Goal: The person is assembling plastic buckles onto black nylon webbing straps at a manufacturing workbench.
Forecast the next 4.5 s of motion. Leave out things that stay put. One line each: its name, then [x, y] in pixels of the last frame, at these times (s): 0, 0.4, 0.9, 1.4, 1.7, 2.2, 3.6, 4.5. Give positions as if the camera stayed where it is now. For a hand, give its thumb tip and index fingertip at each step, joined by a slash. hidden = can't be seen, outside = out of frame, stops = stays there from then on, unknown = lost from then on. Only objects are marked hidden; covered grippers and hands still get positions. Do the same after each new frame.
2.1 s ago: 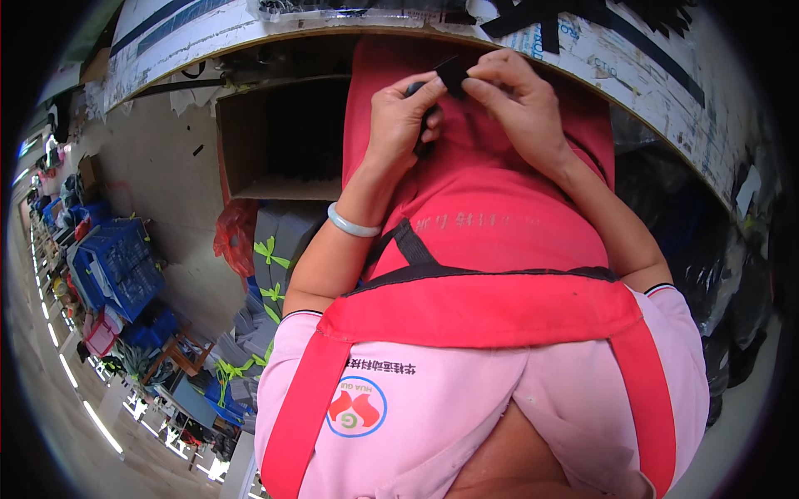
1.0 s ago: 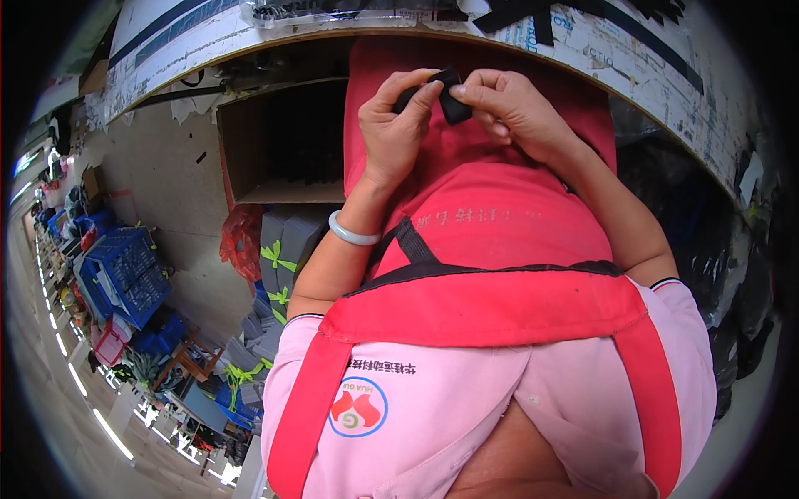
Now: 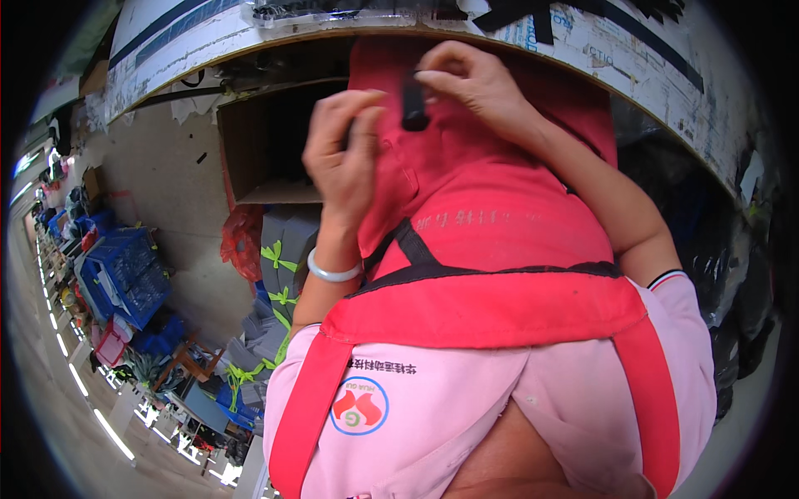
black webbing strap: hidden hidden hidden [494, 19] [493, 9] [499, 136] [468, 98] [460, 87]
black plastic buckle: hidden [371, 138] [442, 114] [440, 83] [438, 69] [452, 74] [452, 74] [468, 111]
handful of black plastic buckles: [369, 108] [354, 112] [384, 113] [412, 116] [419, 105] [416, 97] [419, 95] hidden
left hand: [375, 110]/[377, 99] [314, 78]/[351, 68] [433, 109]/[437, 112] [429, 82]/[437, 87] [435, 75]/[439, 79] [446, 87]/[444, 76] [447, 80]/[449, 74] [451, 115]/[459, 107]
right hand: [422, 80]/[420, 71] [380, 133]/[378, 141] [450, 114]/[447, 109] [506, 47]/[500, 23] [503, 45]/[493, 24] [466, 81]/[473, 98] [467, 83]/[474, 93] [468, 72]/[473, 63]

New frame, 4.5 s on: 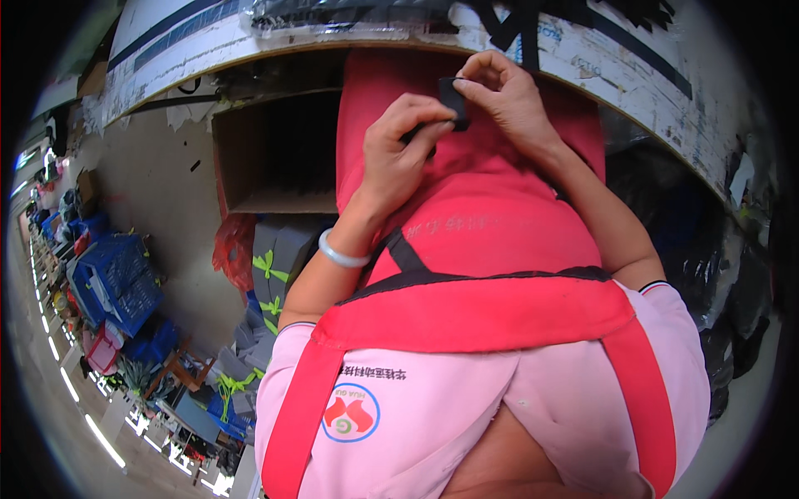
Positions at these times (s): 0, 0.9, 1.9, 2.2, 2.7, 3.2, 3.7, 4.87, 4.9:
black webbing strap: [529, 44] [530, 61] [436, 110] [450, 93] [446, 100] [453, 114] [437, 97] [360, 128] [337, 132]
black plastic buckle: hidden [403, 98] [424, 107] [448, 114] [443, 109] [433, 94] [433, 95] [355, 140] [330, 143]
handful of black plastic buckles: hidden [404, 131] [418, 145] [412, 132] [424, 138] hidden hidden hidden hidden
left hand: [442, 128]/[449, 120] [400, 97]/[417, 102] [421, 108]/[435, 115] [414, 94]/[427, 94] [428, 100]/[443, 102] [432, 99]/[434, 92] [430, 108]/[432, 91] [345, 146]/[348, 131] [318, 148]/[320, 132]
right hand: [459, 85]/[464, 76] [537, 69]/[525, 47] [447, 107]/[435, 92] [464, 97]/[454, 86] [455, 98]/[446, 90] [455, 108]/[466, 113] [457, 87]/[450, 88] [467, 83]/[466, 77] [475, 76]/[475, 64]

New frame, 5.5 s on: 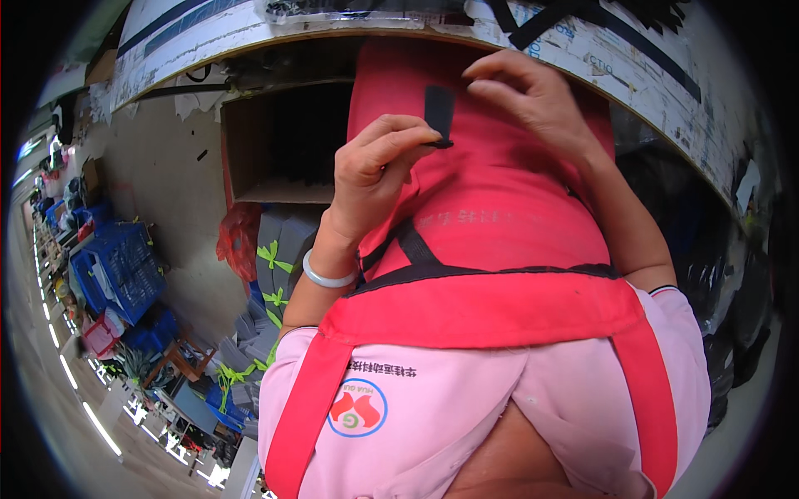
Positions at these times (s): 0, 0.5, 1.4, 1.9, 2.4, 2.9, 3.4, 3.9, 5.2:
black webbing strap: [539, 24] [539, 24] [501, 134] [493, 135] [489, 125] [460, 84] [465, 105] [449, 93] [353, 111]
black plastic buckle: [439, 142] [454, 154] hidden hidden hidden hidden hidden hidden hidden
black plastic buckle: hidden hidden [423, 96] [443, 97] [449, 94] [444, 91] [450, 85] [438, 77] [337, 129]
left hand: [420, 149]/[434, 134] [434, 159]/[447, 147] [427, 104]/[424, 82] [446, 115]/[449, 113] [444, 110]/[446, 98] [438, 88]/[448, 87] [447, 95]/[445, 80] [436, 89]/[435, 74] [310, 127]/[308, 106]
right hand: [479, 89]/[475, 78] [461, 97]/[456, 95] [472, 99]/[466, 97] [459, 94]/[461, 107] [463, 81]/[449, 89] [467, 79]/[458, 72] [465, 89]/[468, 85] [459, 96]/[458, 78] [476, 46]/[482, 41]

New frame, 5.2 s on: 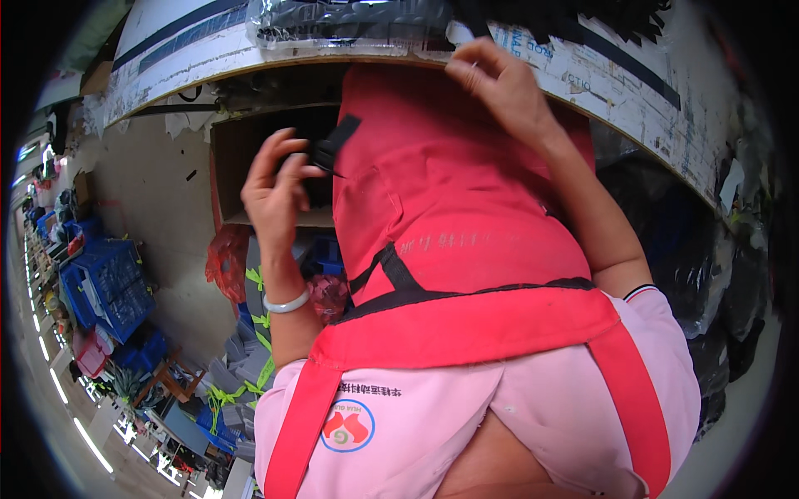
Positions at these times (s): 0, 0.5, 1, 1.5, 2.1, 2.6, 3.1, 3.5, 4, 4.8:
black webbing strap: hidden [495, 57] [472, 153] [474, 139] [471, 122] [465, 131] [437, 101] [435, 99] [444, 108] hidden
black plastic buckle: hidden [374, 135] [423, 109] [420, 105] [419, 95] [424, 103] [419, 89] [436, 100] [444, 122] hidden
left hand: [296, 155]/[294, 134] [385, 142]/[387, 118] [410, 107]/[426, 113] [421, 117]/[433, 116] [423, 110]/[425, 104] [417, 110]/[423, 99] [413, 91]/[420, 88] [427, 110]/[427, 95] [439, 129]/[441, 115] outside
right hand: [455, 71]/[460, 66] [487, 30]/[492, 25] [444, 122]/[441, 132] [445, 113]/[444, 126] [447, 95]/[439, 103] [440, 89]/[427, 91] [448, 102]/[458, 114] [450, 88]/[450, 103] [455, 83]/[456, 80] [467, 43]/[463, 39]

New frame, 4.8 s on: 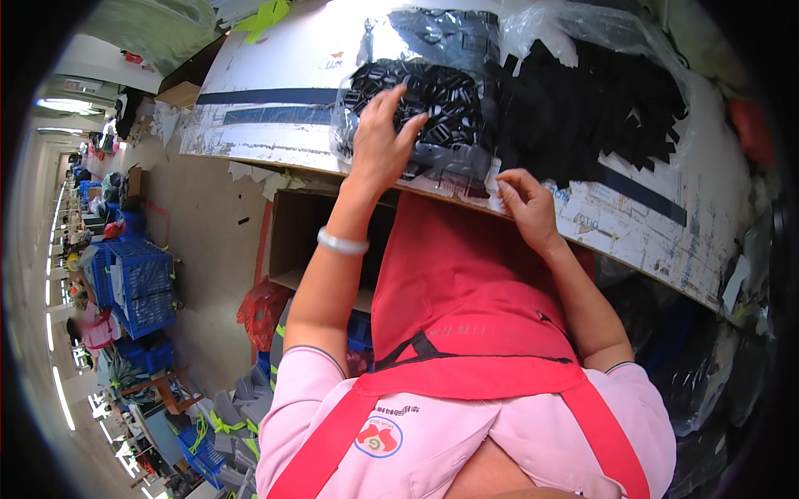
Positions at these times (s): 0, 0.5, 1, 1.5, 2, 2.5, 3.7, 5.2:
handful of black plastic buckles: [397, 102] [396, 85] [381, 88] [467, 217] [466, 238] [470, 239] [466, 234] [460, 236]
left hand: [426, 120]/[403, 85] [409, 87]/[406, 83] [369, 59]/[379, 67] [464, 173]/[483, 211] [482, 225]/[489, 211] [486, 231]/[493, 221] [486, 224]/[490, 214] [463, 199]/[480, 205]
right hand: [502, 186]/[500, 182] [494, 192]/[493, 185] [494, 194]/[493, 187] [485, 202]/[480, 187] [496, 216]/[487, 232] [492, 225]/[481, 237] [498, 227]/[489, 222] [498, 211]/[494, 207]

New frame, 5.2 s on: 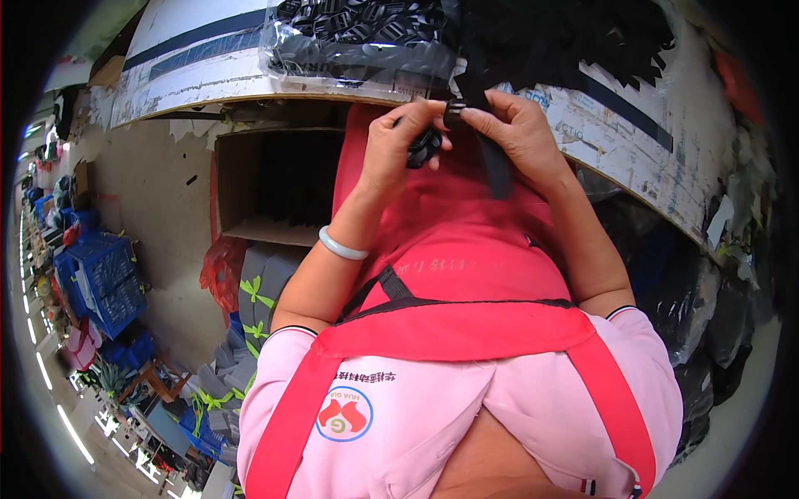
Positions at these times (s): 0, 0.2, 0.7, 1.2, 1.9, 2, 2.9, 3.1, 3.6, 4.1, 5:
black webbing strap: [491, 150] [492, 145] [488, 148] [488, 178] [472, 168] [469, 169] [459, 155] [457, 158] [454, 175] [456, 169] hidden
black plastic buckle: [454, 114] [454, 122] [451, 130] [450, 130] [444, 132] [441, 132] [450, 136] [451, 141] [463, 173] [465, 181] hidden
handful of black plastic buckles: [423, 146] [418, 154] [427, 171] [418, 150] [424, 169] [422, 170] [418, 157] [417, 161] hidden hidden [417, 201]
left hand: [423, 103]/[445, 109] [419, 104]/[442, 118] [444, 136]/[451, 137] [442, 144]/[442, 138] [433, 134]/[446, 140] [432, 134]/[442, 138] [445, 146]/[445, 135] [444, 152]/[443, 141] [452, 181]/[460, 166] [452, 192]/[460, 179] [442, 194]/[420, 139]
right hand: [468, 114]/[461, 112] [466, 122]/[460, 122] [467, 116]/[466, 125] [464, 135]/[459, 162] [456, 139]/[449, 128] [452, 141]/[451, 127] [466, 145]/[469, 153] [460, 148]/[463, 155] [466, 153]/[460, 163] [464, 143]/[462, 145] [427, 182]/[428, 181]

